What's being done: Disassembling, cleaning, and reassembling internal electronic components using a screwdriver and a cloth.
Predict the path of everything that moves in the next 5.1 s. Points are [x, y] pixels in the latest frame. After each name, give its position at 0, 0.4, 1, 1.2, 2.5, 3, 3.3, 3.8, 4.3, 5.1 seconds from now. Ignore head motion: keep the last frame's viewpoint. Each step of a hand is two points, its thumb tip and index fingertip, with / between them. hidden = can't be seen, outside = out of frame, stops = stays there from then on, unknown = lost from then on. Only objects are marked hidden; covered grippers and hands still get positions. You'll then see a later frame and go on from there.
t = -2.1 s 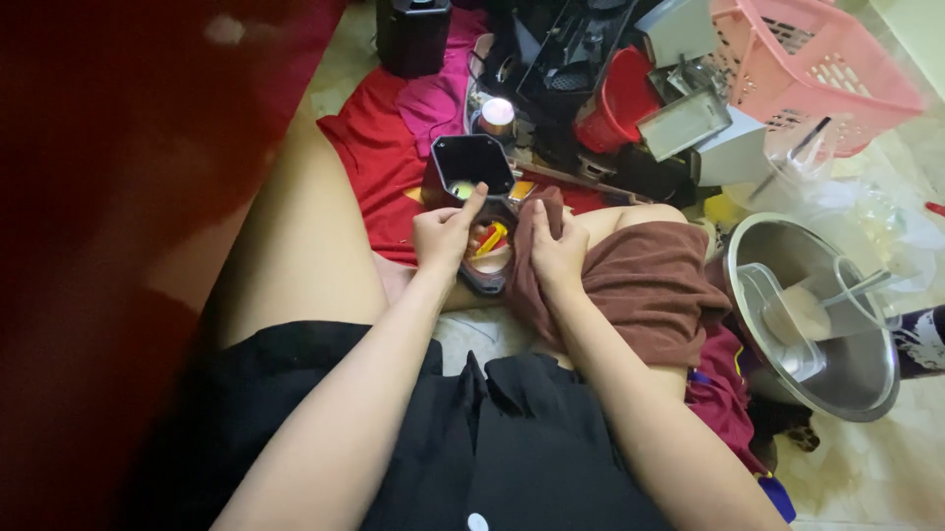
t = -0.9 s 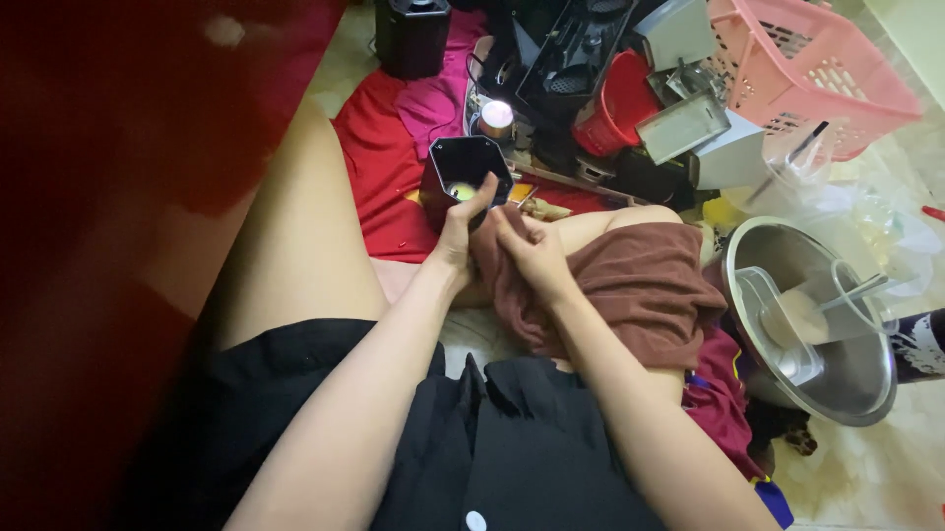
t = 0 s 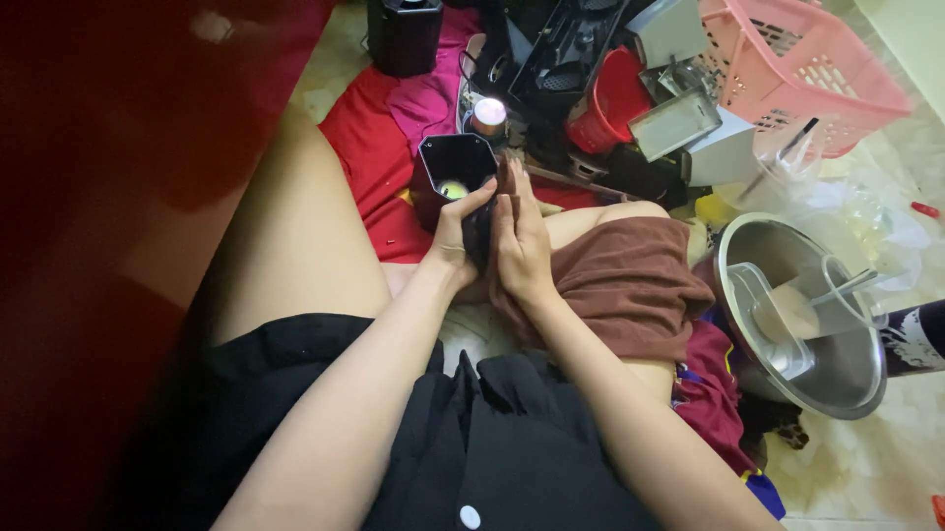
black plastic speaker frame: [481, 230] [492, 229] [500, 229] [506, 224] [488, 237] [494, 242] [499, 237] [514, 222] [499, 230] [477, 253]
left hand: [494, 178]/[500, 190] [500, 183]/[508, 192] [521, 174]/[531, 188] [529, 187]/[531, 197] [533, 182]/[524, 217] [536, 204]/[513, 229] [534, 233]/[515, 242] [534, 254]/[512, 246] [540, 216]/[518, 230] [525, 218]/[508, 236]
right hand: [502, 200]/[510, 162] [523, 204]/[520, 202] [519, 194]/[532, 157] [531, 197]/[527, 189] [514, 218]/[540, 179] [517, 220]/[532, 179] [517, 213]/[523, 181] [514, 216]/[524, 202] [516, 225]/[526, 203] [508, 231]/[521, 187]

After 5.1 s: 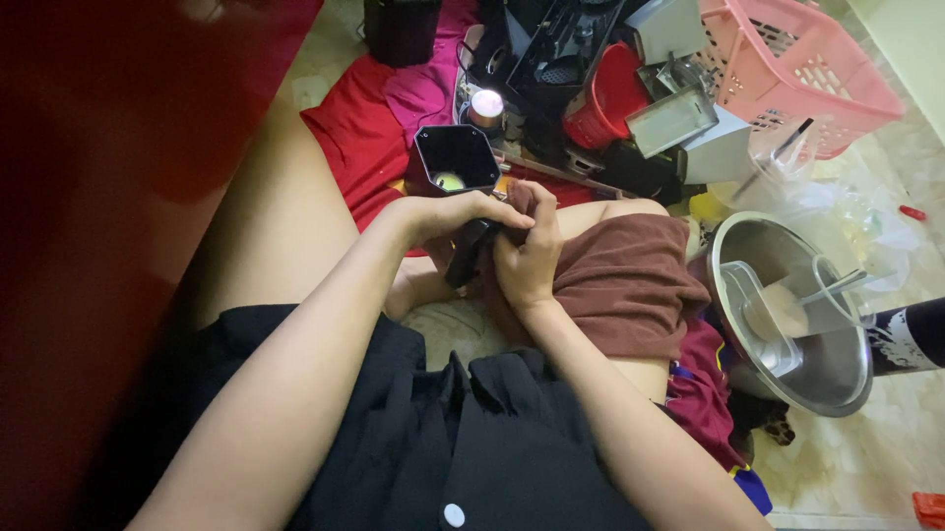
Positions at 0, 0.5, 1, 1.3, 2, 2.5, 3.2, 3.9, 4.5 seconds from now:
black plastic speaker frame: [472, 248] [483, 259] [510, 237] [526, 231] [489, 248] [484, 259] [518, 241] [515, 232] [505, 242]
left hand: [523, 213]/[504, 231] [513, 256]/[505, 245] [522, 289]/[505, 259] [537, 283]/[516, 248] [527, 186]/[505, 229] [539, 244]/[514, 249] [512, 287]/[506, 250] [531, 262]/[499, 254] [536, 237]/[504, 250]
right hand: [505, 226]/[519, 182] [502, 224]/[514, 188] [496, 209]/[525, 198] [509, 203]/[529, 199] [510, 207]/[535, 182] [520, 214]/[537, 179] [506, 202]/[524, 197] [491, 206]/[516, 203] [514, 201]/[532, 193]

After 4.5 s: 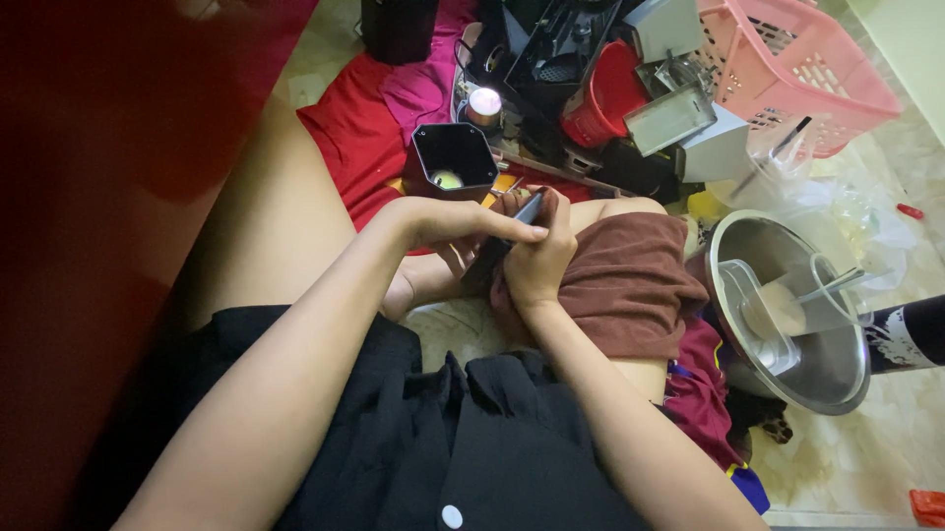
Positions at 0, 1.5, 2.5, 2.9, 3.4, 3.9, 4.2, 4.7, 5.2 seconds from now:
black plastic speaker frame: [505, 239] [515, 242] [528, 229] [517, 246] [515, 245] [518, 245] [521, 245] [511, 242] [505, 238]
left hand: [537, 234]/[504, 247] [524, 286]/[497, 262] [532, 271]/[528, 185] [549, 192]/[524, 221] [547, 273]/[519, 260] [511, 285]/[498, 250] [521, 278]/[505, 246] [549, 248]/[506, 244] [523, 237]/[496, 237]
right hand: [515, 198]/[532, 189] [511, 192]/[531, 191] [531, 196]/[525, 205] [505, 201]/[523, 201] [508, 197]/[523, 193] [510, 186]/[516, 193] [506, 177]/[518, 203] [497, 196]/[508, 207] [496, 194]/[518, 187]

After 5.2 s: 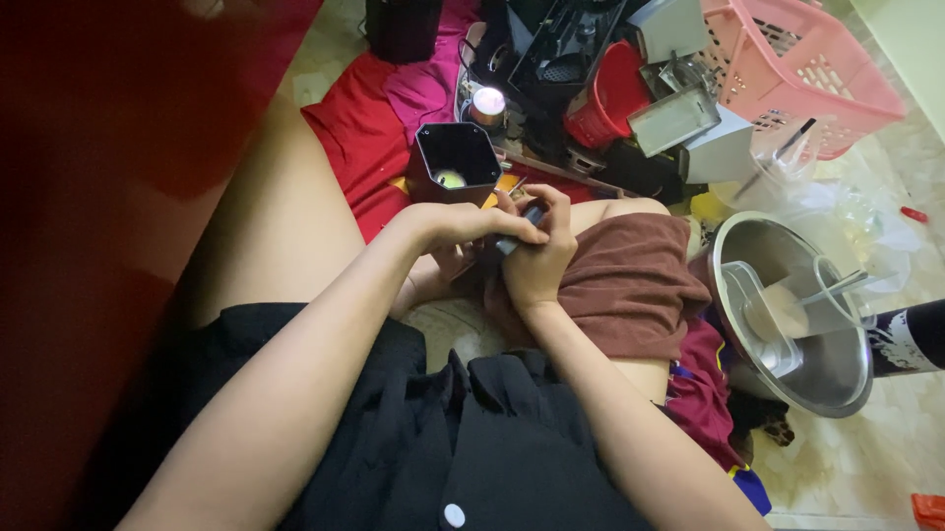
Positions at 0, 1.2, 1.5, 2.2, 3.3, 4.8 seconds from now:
black plastic speaker frame: [509, 239] [526, 246] [527, 249] [520, 251] [508, 249] [469, 247]
left hand: [528, 238]/[501, 238] [530, 279]/[502, 261] [528, 282]/[503, 257] [524, 283]/[488, 261] [538, 257]/[495, 257] [513, 187]/[490, 243]
right hand: [502, 195]/[524, 188] [530, 186]/[536, 202] [520, 193]/[533, 212] [513, 187]/[519, 221] [506, 230]/[509, 231] [496, 228]/[510, 235]

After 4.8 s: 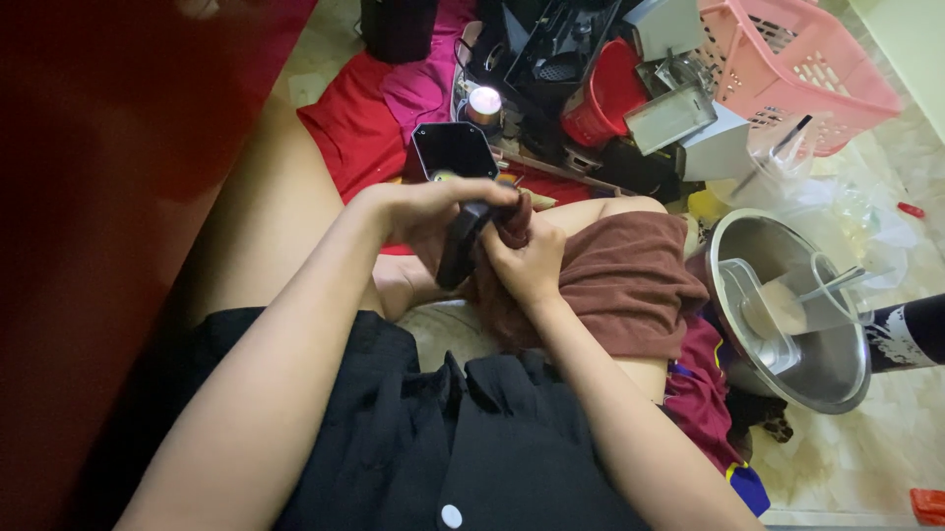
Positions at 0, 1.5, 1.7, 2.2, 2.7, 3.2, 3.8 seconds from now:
black plastic speaker frame: [464, 243] [513, 215] [518, 225] [531, 250] [548, 247] [541, 234] [519, 204]
brown cloth: [598, 279] [598, 284] [596, 282] [603, 277] [611, 271] [606, 274] [613, 263]
left hand: [507, 183]/[485, 239] [511, 203]/[490, 221] [519, 217]/[495, 227] [527, 243]/[504, 259] [545, 231]/[528, 244] [527, 214]/[510, 246] [512, 193]/[496, 213]
right hand: [490, 224]/[504, 231] [598, 179]/[562, 153] [597, 183]/[567, 156] [597, 191]/[564, 192] [605, 191]/[572, 198] [605, 195]/[564, 186] [653, 162]/[600, 132]

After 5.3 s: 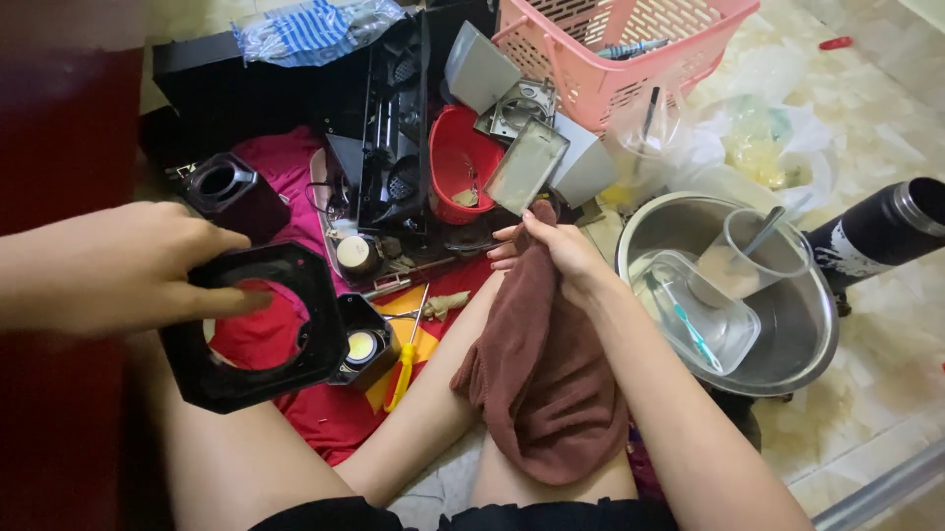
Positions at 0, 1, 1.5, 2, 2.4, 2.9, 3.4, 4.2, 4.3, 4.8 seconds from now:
black plastic speaker frame: [254, 326] [408, 324] [409, 322] [401, 336] [407, 331] [393, 357] [419, 361] [303, 294] [333, 303] [372, 295]
brown cloth: [542, 361] [507, 373] [501, 369] [501, 370] [495, 375] [479, 372] [488, 383] [478, 395] [471, 393] [463, 403]
left hand: [247, 301]/[199, 300] [425, 316]/[402, 317] [412, 301]/[390, 333] [429, 347]/[406, 347] [417, 335]/[403, 332] [390, 347]/[392, 366] [414, 361]/[416, 361] [296, 304]/[308, 320] [319, 306]/[325, 323] [324, 293]/[339, 318]
right hand: [528, 214]/[500, 236] [385, 250]/[381, 242] [453, 279]/[449, 289] [409, 282]/[385, 258] [424, 306]/[433, 295] [421, 288]/[427, 301] [404, 325]/[384, 304] [378, 366]/[371, 322] [386, 333]/[376, 308] [398, 300]/[402, 317]

